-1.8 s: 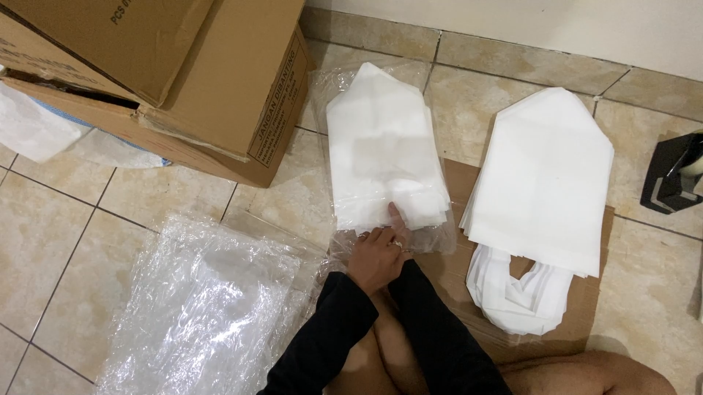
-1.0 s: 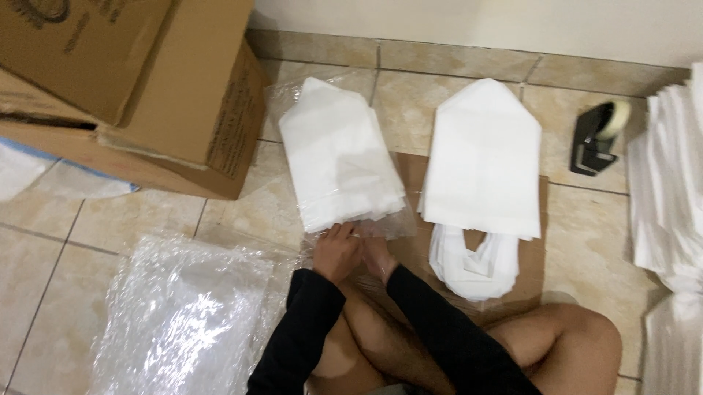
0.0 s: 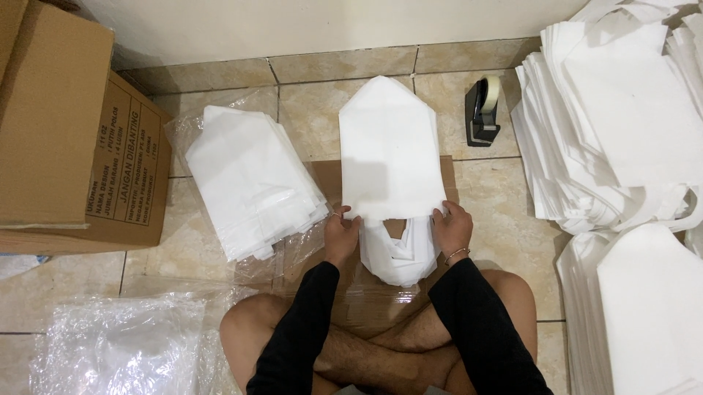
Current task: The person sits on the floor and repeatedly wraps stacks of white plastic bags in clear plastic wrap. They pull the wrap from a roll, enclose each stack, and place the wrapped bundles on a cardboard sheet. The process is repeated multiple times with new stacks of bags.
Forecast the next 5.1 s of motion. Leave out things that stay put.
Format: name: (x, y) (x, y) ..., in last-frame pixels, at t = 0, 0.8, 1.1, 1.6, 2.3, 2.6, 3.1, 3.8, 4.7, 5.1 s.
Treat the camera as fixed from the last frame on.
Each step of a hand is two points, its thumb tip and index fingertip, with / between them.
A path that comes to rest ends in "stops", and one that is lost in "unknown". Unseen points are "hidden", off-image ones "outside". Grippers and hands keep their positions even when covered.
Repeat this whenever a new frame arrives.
white folded tote bag: (390, 153) (386, 152) (403, 148) (406, 179) (399, 181) (400, 181) (407, 191) (362, 331) (336, 320) (330, 322)
left hand: (359, 219)/(350, 210) (381, 214)/(385, 204) (407, 237)/(405, 215) (399, 241)/(365, 216) (382, 236)/(347, 216) (383, 237)/(355, 216) (355, 239)/(345, 229) (247, 262)/(258, 233) (265, 265)/(251, 236) (260, 271)/(244, 236)
right hand: (436, 211)/(443, 203) (398, 227)/(399, 191) (414, 200)/(421, 183) (425, 227)/(446, 222) (437, 226)/(439, 224) (434, 231)/(436, 224) (447, 247)/(451, 241) (430, 372)/(429, 370) (397, 365)/(397, 347) (392, 369)/(393, 346)

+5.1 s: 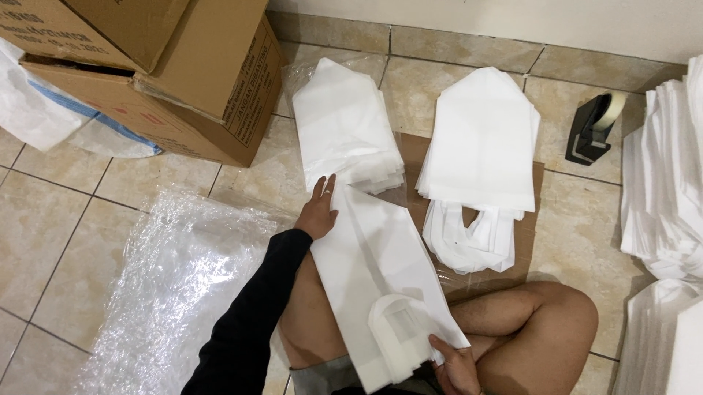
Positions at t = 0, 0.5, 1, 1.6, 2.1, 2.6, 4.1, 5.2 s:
white folded tote bag: (380, 280) (373, 261) (369, 249) (359, 230) (360, 220) (365, 220) (346, 139) (340, 121)
left hand: (335, 212)/(331, 177) (327, 207)/(329, 178) (314, 210)/(317, 186) (317, 202)/(334, 185) (346, 187)/(367, 173) (343, 192)/(363, 175) (339, 194)/(340, 195) (347, 198)/(343, 201)
right hand: (430, 339)/(435, 321) (416, 313)/(421, 300) (412, 300)/(413, 287) (396, 284)/(397, 273) (393, 272)/(401, 260) (397, 276)/(398, 266) (369, 190)/(375, 188) (356, 165)/(359, 176)

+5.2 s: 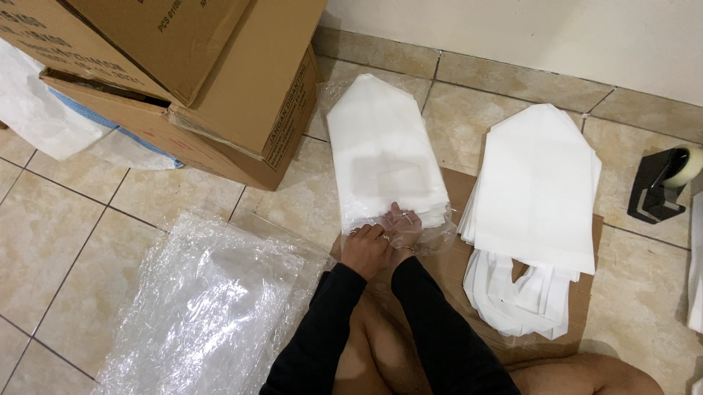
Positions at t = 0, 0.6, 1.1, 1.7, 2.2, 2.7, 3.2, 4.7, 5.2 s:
left hand: (387, 244)/(382, 246) (386, 244)/(381, 245) (388, 246)/(381, 246) (381, 243)/(377, 243) (377, 246)/(370, 247) (376, 249)/(370, 249) (377, 249)/(373, 247) (330, 202)/(335, 211) (332, 202)/(335, 211)
right hand: (398, 203)/(400, 216) (380, 206)/(389, 221) (384, 208)/(392, 219) (398, 203)/(390, 216) (394, 214)/(379, 223) (388, 207)/(394, 225) (418, 211)/(443, 209) (397, 213)/(399, 213) (396, 210)/(400, 209)

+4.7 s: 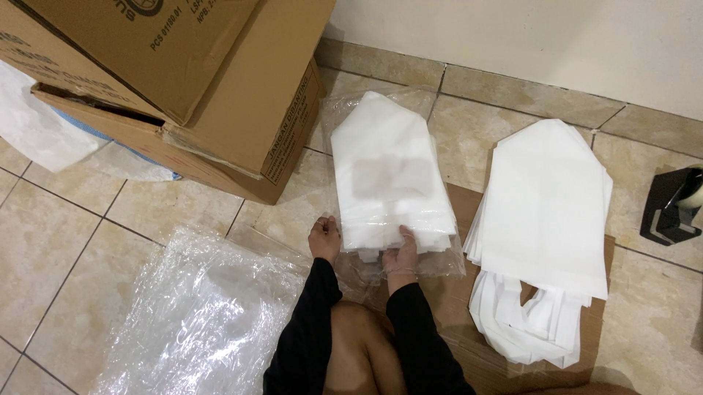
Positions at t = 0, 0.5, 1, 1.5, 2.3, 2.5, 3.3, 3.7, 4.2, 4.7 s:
white folded tote bag: (546, 210) (546, 210) (546, 210) (546, 210) (547, 207) (551, 207) (581, 235) (560, 245) (546, 239) (545, 248)
left hand: (330, 219)/(335, 228) (332, 220)/(335, 228) (384, 239)/(369, 218) (487, 283)/(481, 252) (515, 262)/(495, 244) (513, 262)/(497, 246) (540, 256)/(559, 249) (530, 278)/(513, 258) (515, 280)/(497, 254) (541, 301)/(496, 259)
right hand: (399, 231)/(402, 230) (398, 227)/(402, 226) (395, 229)/(393, 233) (532, 296)/(531, 281) (586, 289)/(599, 284) (591, 287)/(607, 283) (581, 300)/(583, 294) (555, 334)/(552, 324) (630, 340)/(636, 321) (594, 324)/(620, 324)

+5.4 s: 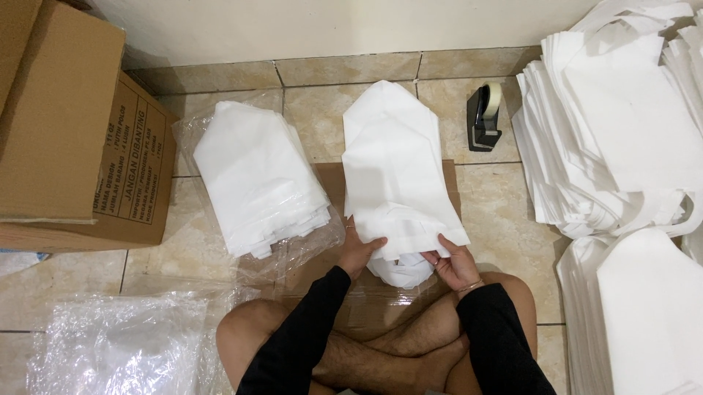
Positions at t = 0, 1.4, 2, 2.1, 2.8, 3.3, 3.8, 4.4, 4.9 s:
white folded tote bag: (400, 187) (394, 294) (345, 327) (339, 328) (313, 296) (311, 291) (310, 278) (295, 257) (283, 232)
left hand: (388, 237)/(355, 214) (285, 285)/(291, 268) (254, 254)/(259, 252) (256, 254)/(260, 252) (249, 257)/(251, 253) (279, 230)/(284, 226) (245, 249)/(249, 237) (234, 261)/(232, 256) (238, 266)/(236, 252)
right hand: (438, 233)/(437, 228) (449, 349)/(451, 325) (402, 378)/(406, 358) (397, 376)/(401, 354) (364, 346)/(365, 324) (365, 342)/(363, 326) (371, 322)/(370, 308) (357, 306)/(361, 292) (338, 288)/(341, 277)

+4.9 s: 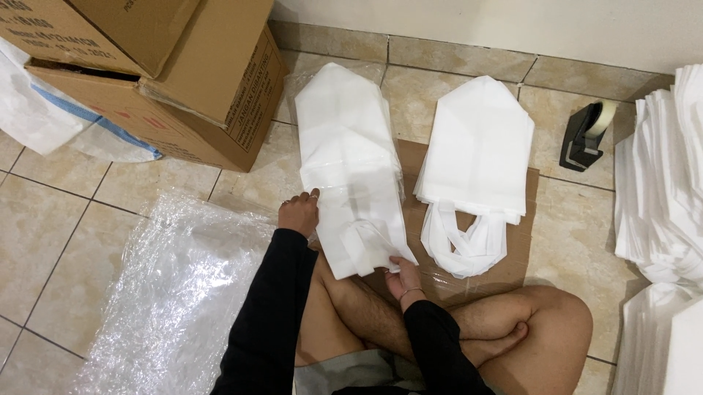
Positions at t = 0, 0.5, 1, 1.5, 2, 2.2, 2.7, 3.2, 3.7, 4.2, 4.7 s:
clear plastic sleeve of white bags: (346, 136) (345, 137) (343, 135) (343, 131) (341, 128) stops
white folded tote bag: (355, 192) (353, 167) (347, 146) (346, 131) (345, 128) (346, 127) (347, 128) (344, 125) (340, 123) stops
left hand: (313, 206)/(315, 194) (336, 202)/(337, 198) (353, 203)/(356, 197) (358, 204)/(355, 209) (358, 202)/(355, 206) (358, 203)/(354, 206) (357, 203)/(354, 206) (358, 204)/(354, 208) (359, 205)/(355, 208) (358, 202)/(354, 208) (315, 157)/(295, 163)
right hand: (389, 257)/(395, 249) (381, 225)/(391, 218) (372, 202)/(374, 198) (364, 179)/(369, 183) (359, 180)/(360, 183) (356, 180)/(359, 182) (376, 189)/(365, 187) (359, 181)/(361, 186) (361, 171)/(368, 183) (366, 172)/(390, 177) (364, 179)/(402, 159)

